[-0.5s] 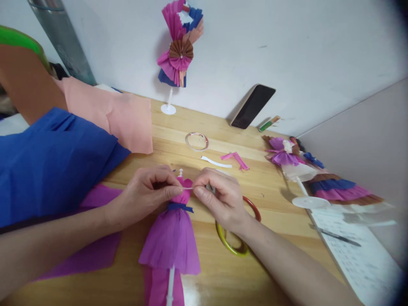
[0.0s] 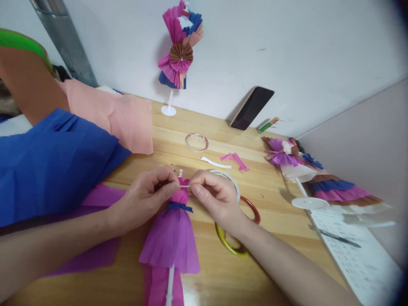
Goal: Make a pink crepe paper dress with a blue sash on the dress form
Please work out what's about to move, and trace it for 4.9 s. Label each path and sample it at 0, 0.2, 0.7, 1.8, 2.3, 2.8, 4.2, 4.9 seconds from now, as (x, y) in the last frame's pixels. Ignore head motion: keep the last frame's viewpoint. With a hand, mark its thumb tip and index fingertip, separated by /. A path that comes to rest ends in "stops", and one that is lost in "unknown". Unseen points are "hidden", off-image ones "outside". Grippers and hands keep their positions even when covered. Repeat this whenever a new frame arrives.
thin strip of tape: (185, 186) (185, 185) (186, 185) (203, 176) (194, 182) (190, 183) (191, 180) (188, 180)
left hand: (182, 183)/(173, 198) (182, 184)/(175, 195) (181, 185)/(176, 195) (169, 184)/(177, 188) (178, 179)/(179, 188) (180, 178)/(180, 188) (177, 177)/(192, 174) (177, 176)/(180, 183)
right hand: (191, 184)/(195, 198) (189, 187)/(190, 192) (191, 188)/(193, 186) (213, 178)/(218, 182) (207, 183)/(211, 188) (200, 184)/(203, 190) (203, 182)/(210, 187) (197, 182)/(200, 189)

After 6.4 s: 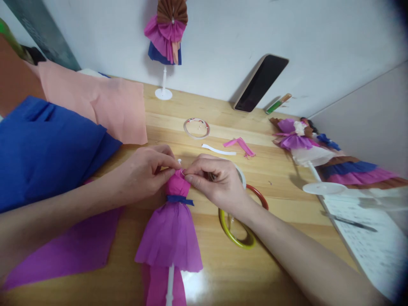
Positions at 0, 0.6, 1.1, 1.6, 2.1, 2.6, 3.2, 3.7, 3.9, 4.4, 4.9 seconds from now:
left hand: (176, 168)/(182, 178) (169, 171)/(182, 180) (168, 177)/(171, 185) (167, 174)/(174, 184) (170, 166)/(181, 171) (177, 166)/(182, 171) (178, 167)/(176, 174) (177, 168)/(180, 174) (173, 170)/(184, 179) (166, 171)/(177, 179) (170, 170)/(179, 182)
right hand: (187, 175)/(184, 182) (188, 175)/(186, 181) (189, 172)/(188, 180) (200, 167)/(192, 166) (193, 172)/(195, 177) (192, 176)/(190, 181) (191, 177)/(188, 182) (195, 171)/(186, 173) (194, 171)/(184, 175) (194, 172)/(184, 178) (193, 174)/(184, 182)

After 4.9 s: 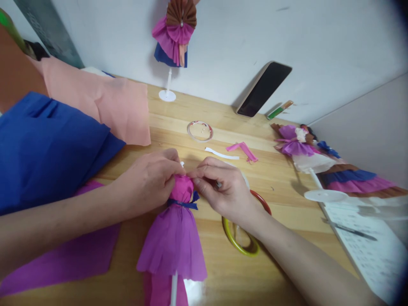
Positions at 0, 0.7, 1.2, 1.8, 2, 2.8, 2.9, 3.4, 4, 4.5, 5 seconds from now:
left hand: (174, 173)/(183, 186) (169, 169)/(178, 175) (174, 172)/(176, 179) (174, 173)/(180, 176) (176, 173)/(184, 178) (179, 176)/(181, 181) (180, 175)/(182, 181) (180, 175)/(182, 177) (185, 172)/(186, 172) (184, 165)/(183, 171) (183, 159)/(180, 172)
right hand: (198, 178)/(188, 185) (197, 181)/(190, 188) (198, 181)/(190, 190) (195, 179)/(187, 187) (195, 179)/(186, 185) (195, 177)/(190, 184) (196, 175)/(190, 182) (193, 179)/(187, 188) (194, 180)/(185, 187) (193, 175)/(188, 180) (196, 176)/(181, 178)

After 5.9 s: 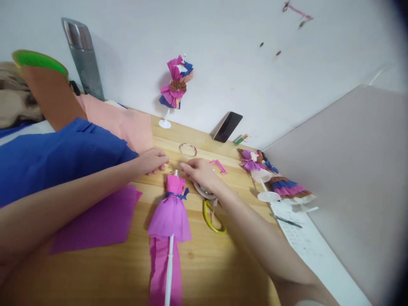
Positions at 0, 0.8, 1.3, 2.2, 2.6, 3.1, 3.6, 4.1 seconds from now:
dress form with pink crepe paper dress: (172, 211) (204, 186) (204, 164) (195, 164) (193, 160) (199, 173) stops
blue crepe paper sash: (176, 196) (203, 196) (202, 177) (196, 177) (196, 173) (207, 190) (208, 182) (203, 177)
left hand: (169, 162)/(167, 165) (177, 141)/(178, 158) (185, 133)/(188, 113) (198, 171)/(197, 161) (197, 167)/(196, 154) (206, 172)/(199, 169) (189, 158)/(185, 164) (190, 180)/(186, 188)
right hand: (180, 164)/(189, 176) (217, 115)/(212, 127) (219, 87)/(212, 108) (244, 135)/(215, 150) (215, 157)/(210, 162) (225, 149)/(203, 146) (208, 143)/(200, 148) (204, 141)/(199, 150)

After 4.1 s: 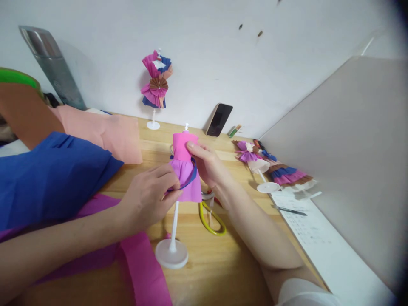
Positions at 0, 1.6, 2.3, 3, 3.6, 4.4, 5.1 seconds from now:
dress form with pink crepe paper dress: (185, 174) (169, 189) (173, 194) (172, 190) (170, 190) (173, 196) (171, 201)
blue crepe paper sash: (189, 180) (172, 173) (171, 177) (173, 172) (163, 172) (172, 181) (168, 184)
left hand: (176, 186)/(172, 195) (164, 173)/(163, 172) (173, 183)/(175, 175) (170, 170)/(182, 169) (156, 175)/(174, 170) (171, 183)/(162, 183) (165, 186)/(165, 186)
right hand: (186, 142)/(183, 152) (178, 156)/(172, 164) (175, 160)/(168, 167) (172, 156)/(173, 168) (176, 175)/(182, 183) (182, 182)/(182, 189) (183, 183)/(168, 190)

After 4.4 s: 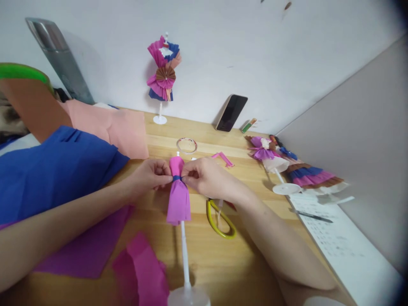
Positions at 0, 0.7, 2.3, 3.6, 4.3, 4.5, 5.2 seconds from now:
dress form with pink crepe paper dress: (178, 194) (177, 199) (177, 200) (177, 204) stops
blue crepe paper sash: (177, 178) (174, 181) (175, 185) (171, 189) (172, 188) (172, 188) (177, 186)
left hand: (177, 180)/(167, 179) (171, 183)/(170, 183) (164, 186)/(168, 195) (166, 189)/(164, 196) (163, 179)/(166, 186) (165, 181)/(169, 185) (165, 190)/(164, 196)
right hand: (189, 180)/(188, 187) (190, 181)/(174, 187) (180, 169)/(177, 170) (184, 189)/(181, 200) (178, 187)/(170, 190) (182, 186)/(178, 191) (180, 186)/(181, 188)

